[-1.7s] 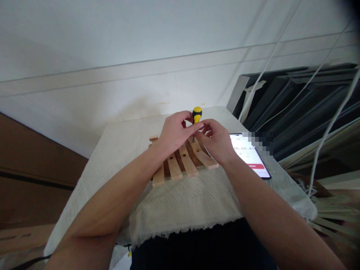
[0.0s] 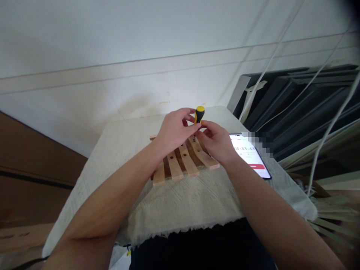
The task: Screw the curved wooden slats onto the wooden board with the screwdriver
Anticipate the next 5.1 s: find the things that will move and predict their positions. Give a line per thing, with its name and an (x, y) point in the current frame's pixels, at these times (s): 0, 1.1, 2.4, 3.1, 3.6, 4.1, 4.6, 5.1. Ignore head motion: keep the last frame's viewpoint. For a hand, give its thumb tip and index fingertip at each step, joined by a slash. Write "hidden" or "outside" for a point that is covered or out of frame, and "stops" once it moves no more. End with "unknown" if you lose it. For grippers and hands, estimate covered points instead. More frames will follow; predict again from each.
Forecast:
left hand: (199, 125)/(199, 118) (199, 122)/(196, 118) (201, 124)/(195, 123) (200, 123)/(197, 124) (201, 123)/(195, 131) (200, 123)/(196, 119) (194, 123)/(194, 109) (199, 124)/(198, 123)

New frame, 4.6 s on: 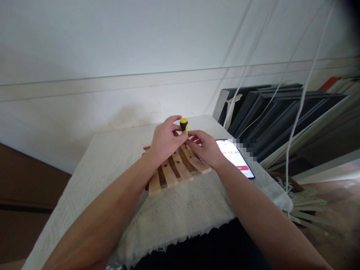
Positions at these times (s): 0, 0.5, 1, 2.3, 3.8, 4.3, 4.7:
yellow and black screwdriver: (184, 129) (192, 130) (187, 129) (188, 128) (189, 129) (185, 129) (189, 129)
left hand: (185, 133)/(184, 119) (190, 132)/(189, 132) (190, 133)/(186, 134) (190, 131)/(187, 130) (192, 131)/(186, 129) (189, 129)/(186, 127) (188, 127)/(187, 124)

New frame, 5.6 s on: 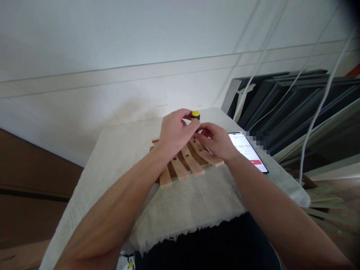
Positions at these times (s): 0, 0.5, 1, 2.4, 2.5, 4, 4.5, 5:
left hand: (197, 119)/(196, 117) (198, 119)/(197, 116) (201, 120)/(197, 121) (200, 120)/(200, 122) (199, 121)/(201, 124) (202, 123)/(199, 120) (203, 123)/(200, 119) (200, 122)/(197, 115)

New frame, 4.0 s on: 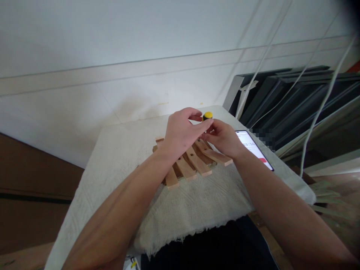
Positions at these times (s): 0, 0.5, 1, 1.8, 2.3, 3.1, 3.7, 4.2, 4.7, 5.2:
yellow and black screwdriver: (207, 119) (205, 118) (202, 118) (203, 118) (207, 122) (205, 119) (199, 122) stops

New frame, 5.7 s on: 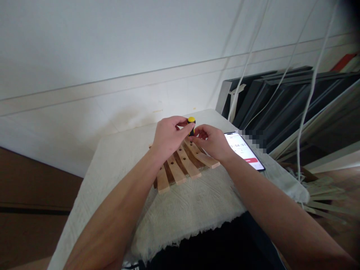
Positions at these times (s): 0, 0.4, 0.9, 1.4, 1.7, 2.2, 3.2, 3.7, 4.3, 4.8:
yellow and black screwdriver: (191, 128) (194, 127) (206, 119) (151, 112) (84, 179) (134, 185) (141, 185) (158, 190) (208, 113) (208, 117)
small metal screw: (133, 179) (133, 179) (133, 179) (133, 179) (133, 179) (133, 179) (122, 175) (98, 179) (181, 143) (195, 149)
left hand: (193, 124)/(192, 125) (191, 124)/(192, 121) (157, 87)/(160, 109) outside outside (94, 188)/(100, 194) (116, 185)/(120, 180) (94, 183)/(104, 171) (191, 147)/(191, 148) (197, 151)/(201, 154)
right hand: (190, 138)/(193, 136) (191, 137)/(193, 134) (198, 130)/(200, 129) (142, 129)/(143, 127) (56, 217)/(66, 193) (123, 192)/(128, 183) (126, 204)/(134, 191) (152, 205)/(157, 180) (195, 121)/(196, 116) (202, 123)/(205, 113)

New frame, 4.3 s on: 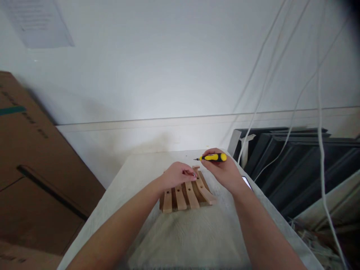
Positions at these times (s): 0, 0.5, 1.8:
yellow and black screwdriver: (212, 157) (215, 159) (214, 181)
small metal screw: (191, 175) (202, 183) (201, 185)
left hand: (197, 180)/(198, 181) (203, 185)/(206, 189) (203, 187)/(203, 189)
right hand: (202, 161)/(203, 157) (210, 163)/(213, 155) (210, 186)/(209, 186)

